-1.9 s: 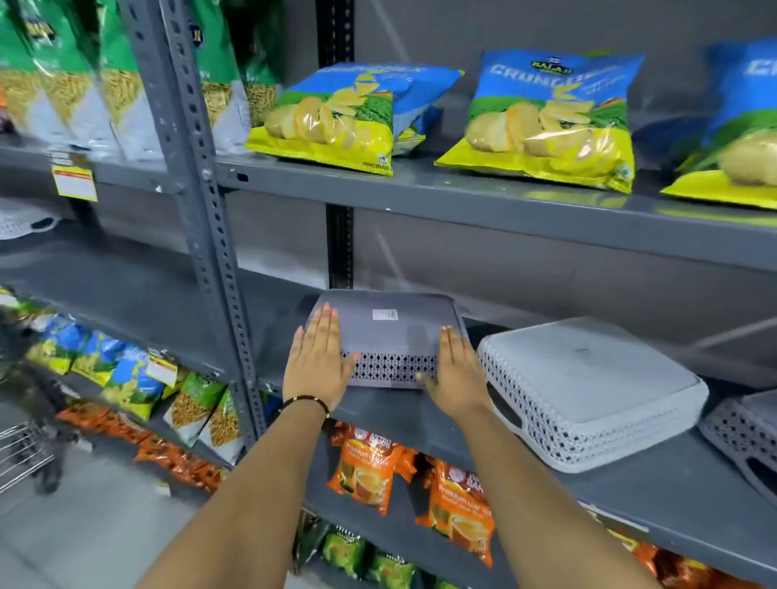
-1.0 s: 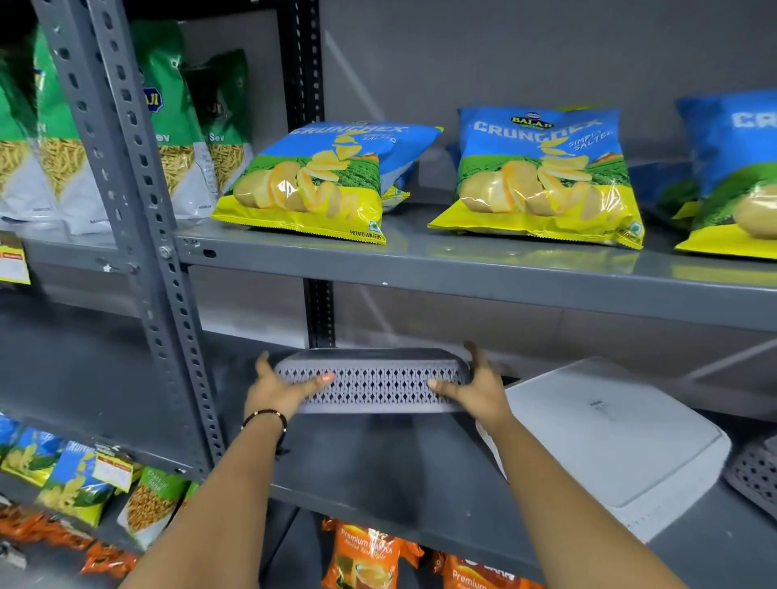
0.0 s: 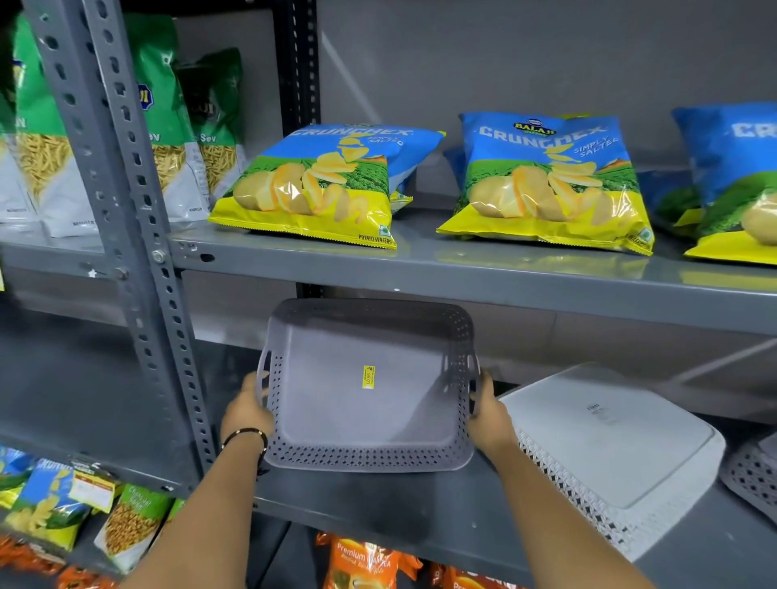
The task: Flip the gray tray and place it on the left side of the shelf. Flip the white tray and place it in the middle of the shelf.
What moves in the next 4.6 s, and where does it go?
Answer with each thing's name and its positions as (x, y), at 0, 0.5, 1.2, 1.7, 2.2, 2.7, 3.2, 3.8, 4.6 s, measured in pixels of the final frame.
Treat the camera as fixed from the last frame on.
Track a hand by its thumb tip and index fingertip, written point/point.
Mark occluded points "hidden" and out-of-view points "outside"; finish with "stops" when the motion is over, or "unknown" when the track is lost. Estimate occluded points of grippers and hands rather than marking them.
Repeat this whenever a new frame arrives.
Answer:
gray perforated plastic tray: (369, 385) (378, 424) (374, 434) (374, 432) (374, 431) (361, 428) (371, 429) stops
white perforated plastic tray: (611, 452) (611, 452) (611, 452) (611, 452) (611, 452) (594, 459) (591, 454) (600, 449) (626, 448)
left hand: (255, 410)/(264, 374) (265, 398)/(272, 398) (265, 412)/(273, 410) (267, 414)/(270, 411) (305, 389)/(322, 365) (498, 400)/(497, 382) (583, 463)/(528, 429) (567, 456)/(527, 466) (503, 403)/(514, 388)
right hand: (467, 411)/(480, 367) (464, 435)/(465, 421) (485, 442)/(464, 432) (483, 439)/(463, 431) (483, 417)/(476, 406) (580, 402)/(588, 365) (689, 450)/(703, 408) (681, 416)/(698, 400) (765, 430)/(768, 394)

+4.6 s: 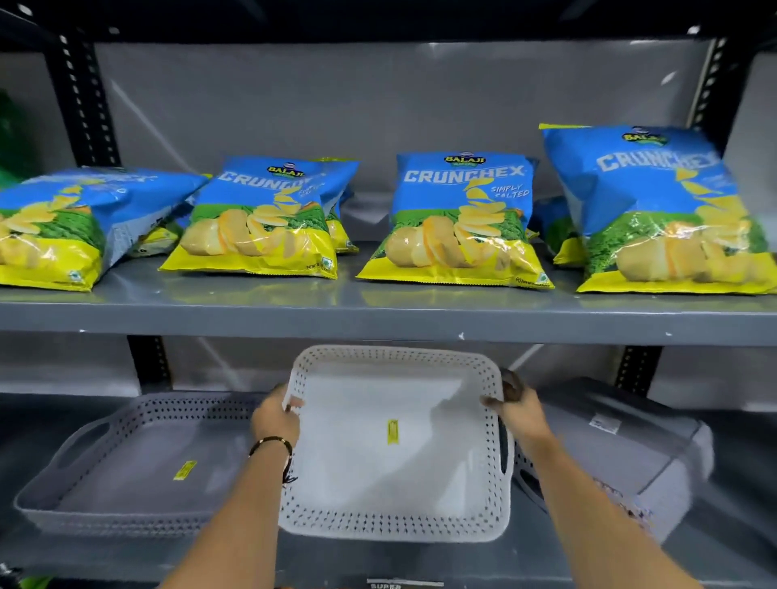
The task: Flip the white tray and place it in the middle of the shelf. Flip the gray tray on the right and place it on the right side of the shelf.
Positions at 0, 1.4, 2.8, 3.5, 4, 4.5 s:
white perforated plastic tray: (396, 441) (392, 468) (392, 472) (373, 471) stops
gray perforated plastic tray: (619, 449) (619, 449) (619, 449) (595, 457) (577, 458) (576, 447)
left hand: (283, 418)/(300, 402) (271, 461)/(286, 465) (271, 460)/(282, 456) (547, 472)/(553, 447) (571, 484)/(527, 430) (561, 442)/(562, 452)
right hand: (483, 408)/(494, 377) (503, 478)/(492, 423) (502, 482)/(494, 428) (674, 477)/(653, 440) (698, 427)/(712, 422) (725, 387)/(712, 407)

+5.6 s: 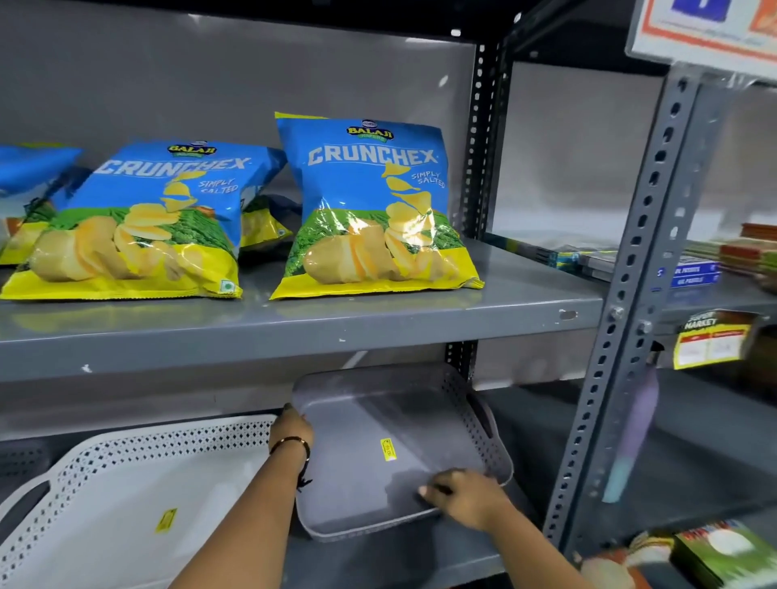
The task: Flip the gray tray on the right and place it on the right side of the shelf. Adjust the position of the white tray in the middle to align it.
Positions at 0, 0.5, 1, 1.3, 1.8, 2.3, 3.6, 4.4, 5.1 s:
white perforated plastic tray: (140, 516) (140, 516) (140, 516) (140, 516) (140, 516) (140, 516) (168, 515) (175, 514) (175, 515)
gray perforated plastic tray: (395, 449) (397, 462) (395, 464) (396, 466) (401, 472) (399, 473) (379, 473) stops
left hand: (297, 419)/(292, 416) (321, 459)/(321, 437) (372, 491)/(352, 473) (354, 500)/(330, 475) (350, 505)/(326, 478) (351, 506)/(327, 479) (29, 496)/(4, 465) outside/(5, 522) outside/(6, 503)
right hand: (412, 482)/(433, 492) (419, 490)/(454, 524) (480, 478)/(490, 449) (502, 482)/(501, 461) (507, 490)/(505, 470) (502, 488)/(498, 478) (262, 451)/(291, 426) (284, 466)/(279, 468) (283, 465)/(283, 456)

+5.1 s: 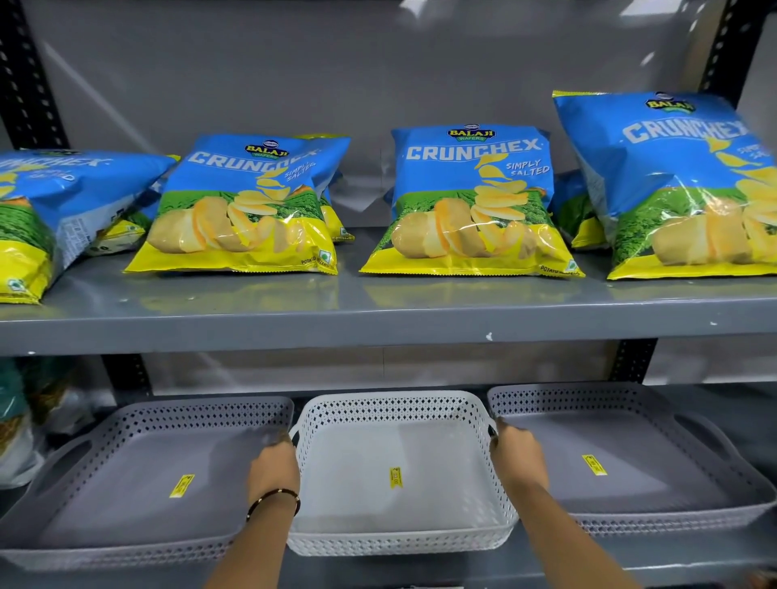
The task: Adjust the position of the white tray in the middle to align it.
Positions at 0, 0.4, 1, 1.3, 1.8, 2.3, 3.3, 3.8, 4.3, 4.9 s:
left hand: (280, 454)/(279, 445) (277, 457)/(278, 420) (284, 467)/(279, 422) (278, 465)/(273, 422) (281, 463)/(280, 419) (287, 467)/(280, 422) (286, 458)/(280, 416) (283, 462)/(279, 418) (277, 473)/(276, 426) (276, 472)/(276, 425)
right hand: (510, 440)/(501, 432) (510, 452)/(501, 414) (511, 456)/(495, 416) (509, 456)/(495, 417) (511, 455)/(498, 414) (513, 456)/(498, 414) (511, 449)/(497, 410) (515, 456)/(500, 415) stops

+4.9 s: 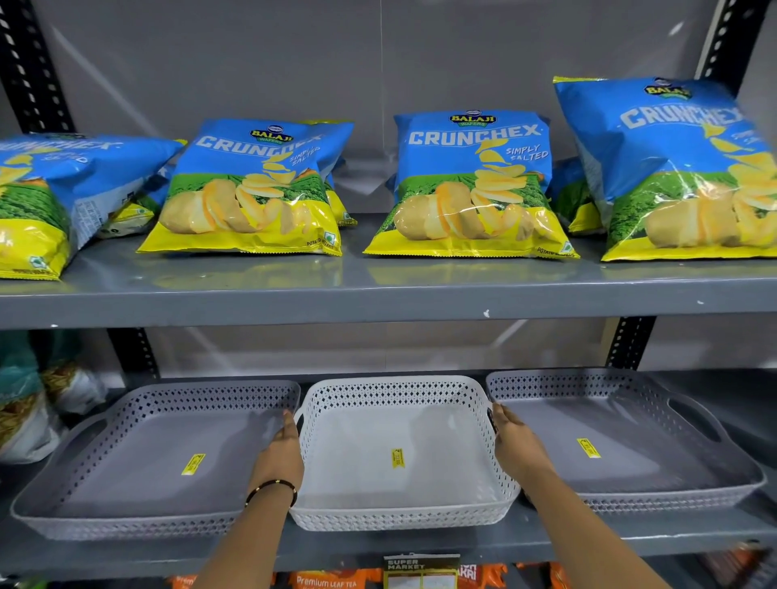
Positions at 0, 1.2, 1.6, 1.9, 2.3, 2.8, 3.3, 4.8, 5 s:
left hand: (282, 448)/(282, 404) (283, 447)/(286, 403) (284, 445)/(287, 403) (281, 450)/(286, 405) (279, 454)/(283, 408) (277, 458)/(278, 411) (275, 460)/(275, 413) (273, 461)/(282, 433) (275, 459)/(281, 427)
right hand: (512, 437)/(497, 398) (518, 444)/(500, 401) (519, 444)/(500, 402) (519, 446)/(501, 403) (519, 447)/(500, 404) (516, 446)/(501, 405) (517, 447)/(502, 404) (517, 452)/(506, 419) (516, 452)/(506, 418)

